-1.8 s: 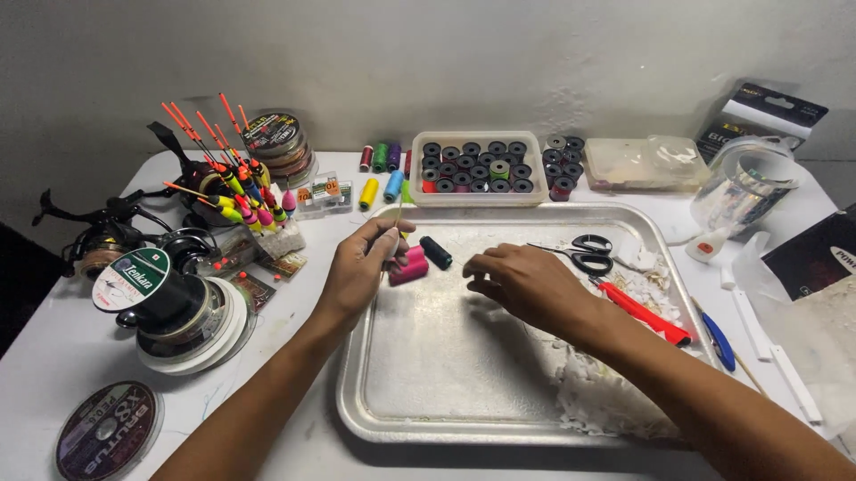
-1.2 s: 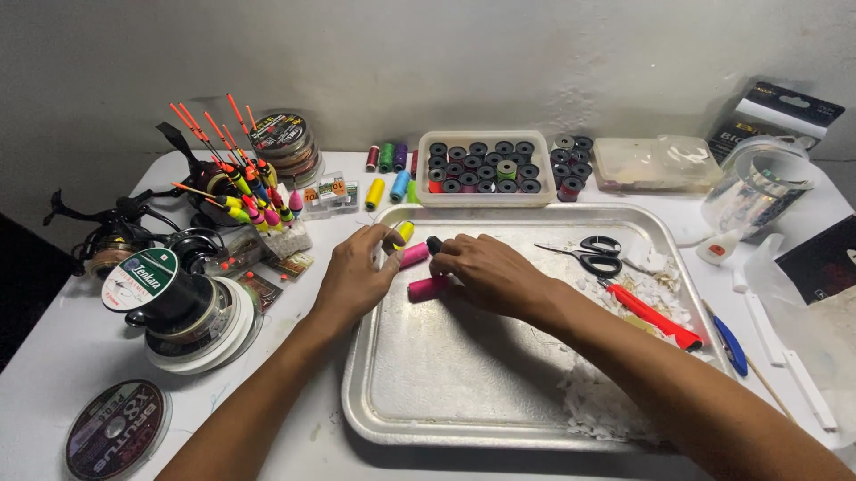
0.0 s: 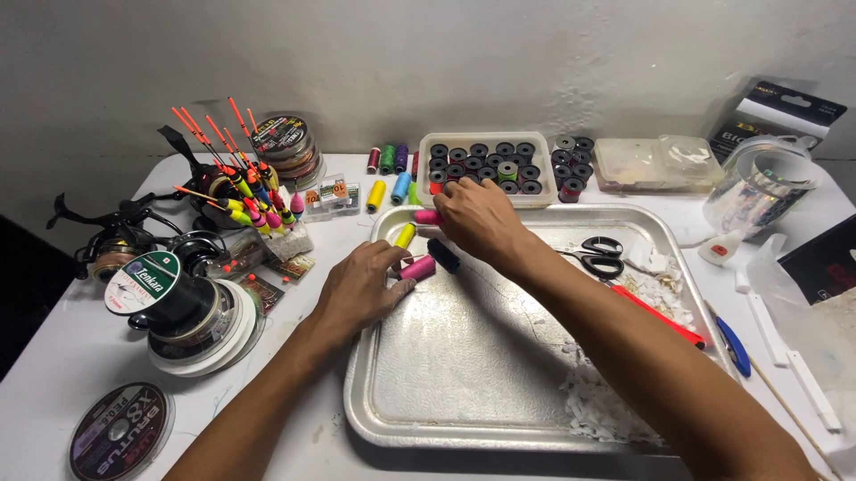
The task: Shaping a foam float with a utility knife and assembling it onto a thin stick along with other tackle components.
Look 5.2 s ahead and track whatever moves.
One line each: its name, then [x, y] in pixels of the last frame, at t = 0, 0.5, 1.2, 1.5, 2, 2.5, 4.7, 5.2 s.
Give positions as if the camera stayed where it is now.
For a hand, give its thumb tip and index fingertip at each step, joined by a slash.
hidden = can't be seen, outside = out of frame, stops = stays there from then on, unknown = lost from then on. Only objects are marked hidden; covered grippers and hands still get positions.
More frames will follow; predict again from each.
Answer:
bright pink thread spool: [417, 270] [417, 270] [426, 273] [427, 275] [428, 272] [430, 273] [430, 267] [458, 273]
white foam float on a thin stick: [395, 270] [395, 271] [407, 272] [407, 272] [408, 268] [408, 269] [409, 274] [429, 278]
left hand: [408, 282]/[409, 260] [413, 284]/[414, 260] [425, 283]/[426, 261] [425, 273]/[423, 255] [426, 269]/[424, 248] [422, 271]/[424, 250] [434, 279]/[427, 257] [462, 284]/[460, 260]
right hand: [443, 226]/[442, 210] [449, 241]/[449, 227] [484, 291]/[486, 275] [556, 321]/[548, 312] [758, 422]/[710, 322] unknown

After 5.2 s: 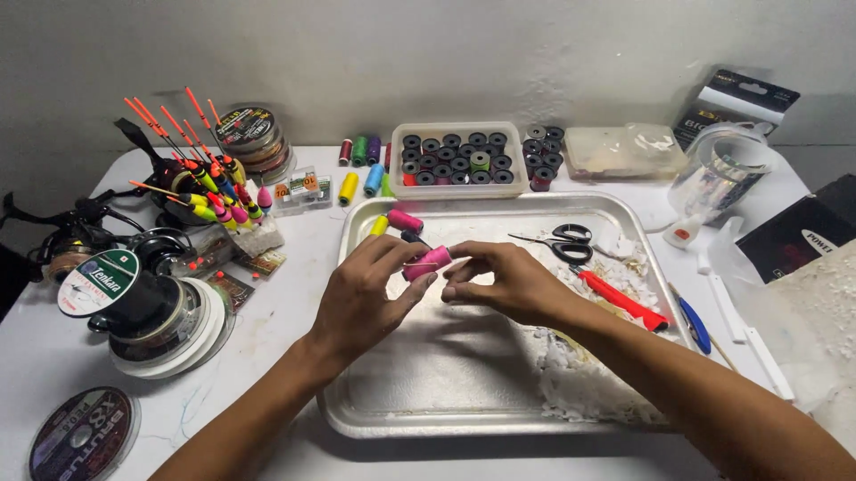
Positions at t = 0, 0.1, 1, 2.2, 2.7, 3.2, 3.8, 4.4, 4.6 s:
bright pink thread spool: [427, 263] [421, 263] [409, 316] [406, 330] stops
dark green thread spool: [413, 239] [413, 239] [413, 239] [439, 249] [463, 251] [454, 247] [442, 243] [367, 220] [364, 222]
white foam float on a thin stick: [399, 270] [398, 273] [393, 296] [402, 249] [419, 253] [416, 250] [405, 244] hidden hidden
left hand: [432, 275]/[429, 251] [427, 275]/[424, 247] [401, 332]/[415, 303] [442, 245]/[450, 239] [465, 259]/[461, 245] [456, 252]/[453, 238] [443, 253]/[439, 233] [376, 224]/[365, 213] [374, 222]/[364, 212]
right hand: [441, 298]/[432, 262] [445, 298]/[443, 289] [577, 281]/[568, 280] [464, 280]/[460, 277] [484, 278]/[474, 273] [483, 290]/[472, 285] [514, 284]/[505, 282] [521, 318]/[512, 315] [526, 314]/[524, 301]

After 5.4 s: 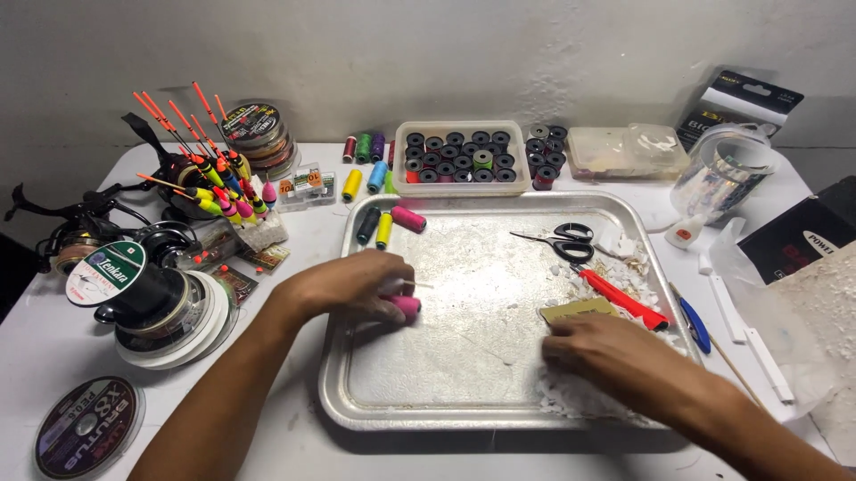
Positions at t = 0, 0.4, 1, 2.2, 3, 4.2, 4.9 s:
bright pink thread spool: [401, 306] [427, 286] [382, 220] [419, 238] [416, 231] [388, 288] [388, 288]
white foam float on a thin stick: [397, 283] [400, 270] [350, 213] [379, 234] [375, 228] [450, 267] [449, 280]
left hand: [399, 323]/[405, 299] [434, 305]/[438, 289] [381, 219]/[405, 213] [425, 253]/[426, 239] [417, 242]/[420, 224] [493, 278]/[490, 260] [492, 296]/[487, 292]
right hand: [547, 361]/[562, 376] [584, 334]/[565, 317] [572, 305]/[556, 308] [508, 304]/[499, 300] [508, 297]/[497, 294] [496, 287]/[494, 290] [506, 278]/[502, 298]

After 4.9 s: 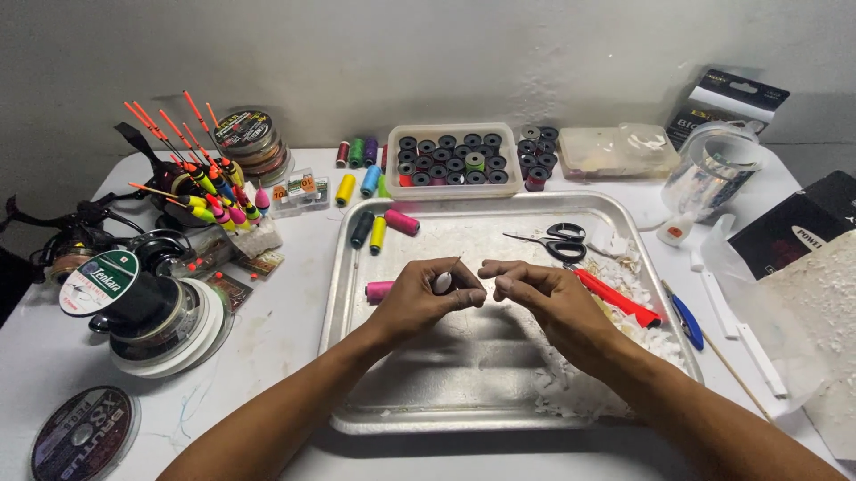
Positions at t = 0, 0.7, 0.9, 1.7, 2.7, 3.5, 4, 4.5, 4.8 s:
white foam float on a thin stick: [443, 282] [439, 278] [436, 294] [450, 306] [454, 312] [455, 311] [450, 310] [440, 308] [447, 324]
left hand: [486, 298]/[480, 293] [451, 280]/[453, 270] [453, 298]/[452, 292] [458, 304]/[460, 295] [456, 301]/[468, 301] [464, 308]/[468, 306] [461, 308]/[463, 306] [456, 309]/[454, 301] [468, 327]/[466, 318]
right hand: [499, 279]/[495, 299] [497, 288]/[492, 273] [490, 298]/[480, 281] [487, 305]/[486, 291] [488, 299]/[477, 292] [490, 299]/[479, 291] [486, 304]/[476, 292] [488, 314]/[477, 299] [488, 305]/[481, 293]

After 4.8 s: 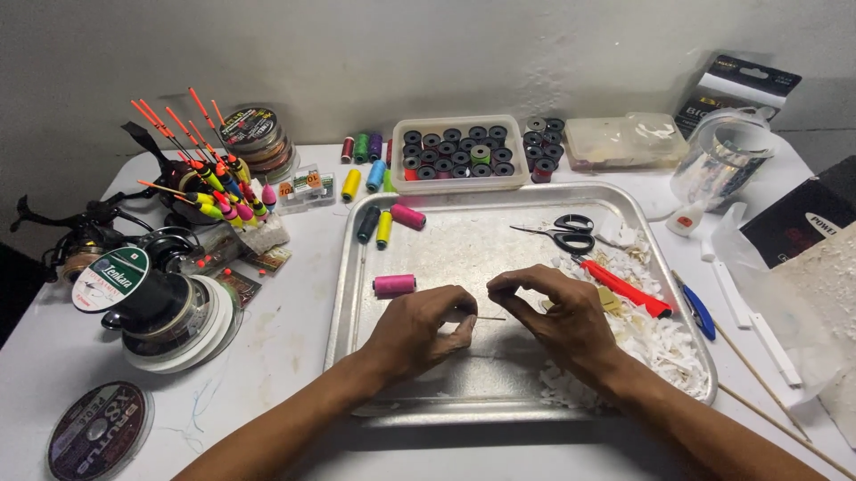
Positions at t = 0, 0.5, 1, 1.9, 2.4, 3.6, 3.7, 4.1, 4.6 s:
white foam float on a thin stick: [455, 317] [455, 301] [461, 314] [447, 308] [434, 281] [434, 296] [430, 289] [412, 263] [411, 273]
left hand: [476, 319]/[473, 311] [471, 303]/[470, 299] [472, 324]/[473, 315] [457, 304]/[463, 309] [441, 280]/[447, 276] [431, 292]/[437, 299] [423, 276]/[427, 281] [418, 259]/[428, 258] [420, 274]/[427, 270]
right hand: [496, 296]/[488, 285] [481, 319]/[475, 313] [486, 314]/[480, 305] [497, 288]/[495, 279] [503, 299]/[497, 303] [501, 287]/[496, 284] [498, 292]/[494, 289] [486, 310]/[482, 310] [497, 302]/[501, 300]

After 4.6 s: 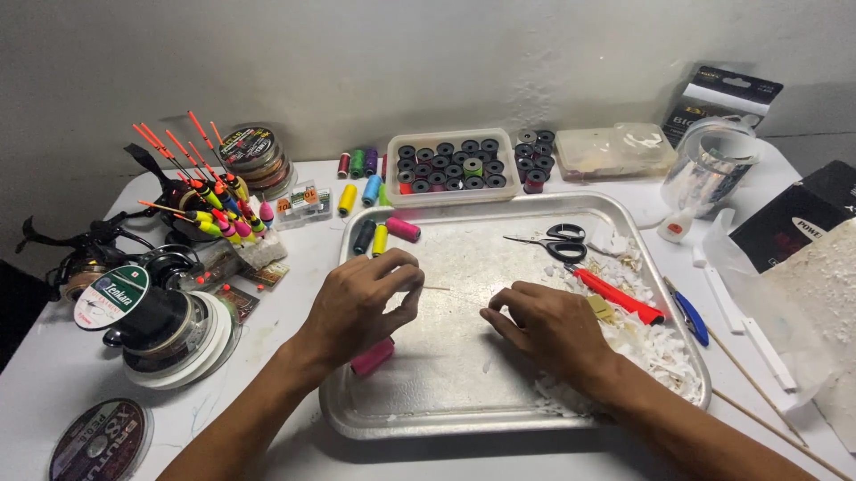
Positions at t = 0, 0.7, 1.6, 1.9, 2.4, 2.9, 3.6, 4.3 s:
white foam float on a thin stick: [404, 286] [404, 279] [438, 301] [432, 303] [439, 321] [431, 310] [434, 318] [448, 336]
left hand: [413, 287]/[420, 283] [417, 275]/[424, 273] [453, 296]/[457, 291] [449, 300]/[449, 299] [458, 332]/[458, 325] [449, 312]/[447, 307] [446, 320]/[446, 319] [457, 339]/[460, 338]
right hand: [490, 313]/[494, 310] [472, 315]/[476, 279] [458, 314]/[460, 280] [459, 325]/[457, 316] [467, 319]/[468, 321] [456, 350]/[454, 348] [460, 353]/[458, 348] [478, 313]/[482, 317]

